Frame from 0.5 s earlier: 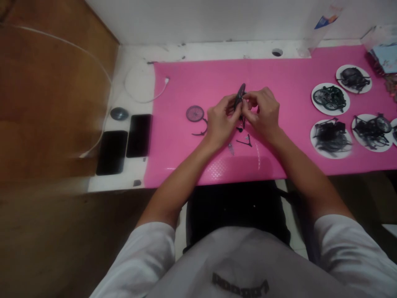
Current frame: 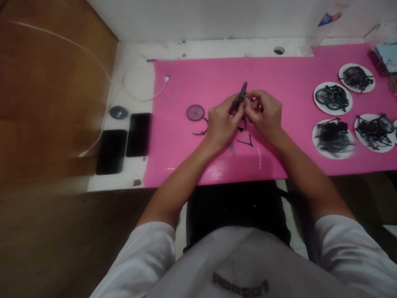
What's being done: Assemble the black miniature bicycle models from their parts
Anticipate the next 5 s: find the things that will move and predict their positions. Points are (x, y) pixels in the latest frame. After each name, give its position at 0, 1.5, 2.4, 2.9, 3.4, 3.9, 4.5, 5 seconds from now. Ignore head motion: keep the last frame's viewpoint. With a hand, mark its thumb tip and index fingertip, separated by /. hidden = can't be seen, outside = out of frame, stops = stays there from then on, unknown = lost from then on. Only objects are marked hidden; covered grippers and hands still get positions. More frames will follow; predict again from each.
left hand: (245, 103)/(247, 94) (243, 106)/(244, 92) (244, 104)/(243, 92) (243, 96)/(243, 92) (245, 97)/(244, 96) (236, 87)/(245, 91) (244, 96)/(241, 90) (243, 101)/(243, 93)
right hand: (245, 100)/(244, 98) (245, 100)/(244, 99) (244, 99)/(244, 99) (248, 97)/(244, 95) (248, 94)/(250, 85) (260, 87)/(251, 91) (249, 93)/(252, 90) (246, 95)/(246, 95)

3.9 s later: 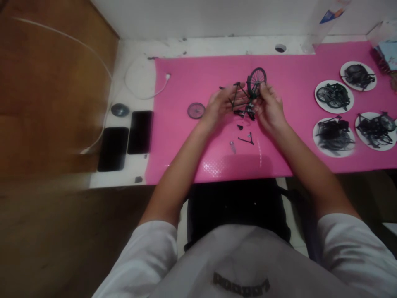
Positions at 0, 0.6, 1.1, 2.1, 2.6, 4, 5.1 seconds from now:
black miniature bicycle frame with wheel: (247, 95) (242, 97) (241, 100) stops
left hand: (238, 84)/(246, 89) (245, 94)/(242, 88) (245, 99)/(244, 91) (247, 103)/(244, 92) (249, 101)/(244, 93) (241, 87)/(246, 99) (248, 97)/(247, 103)
right hand: (262, 85)/(252, 89) (251, 91)/(253, 88) (247, 93)/(247, 93) (249, 95)/(246, 95) (247, 95)/(246, 94) (248, 93)/(248, 94) (243, 97)/(243, 100)

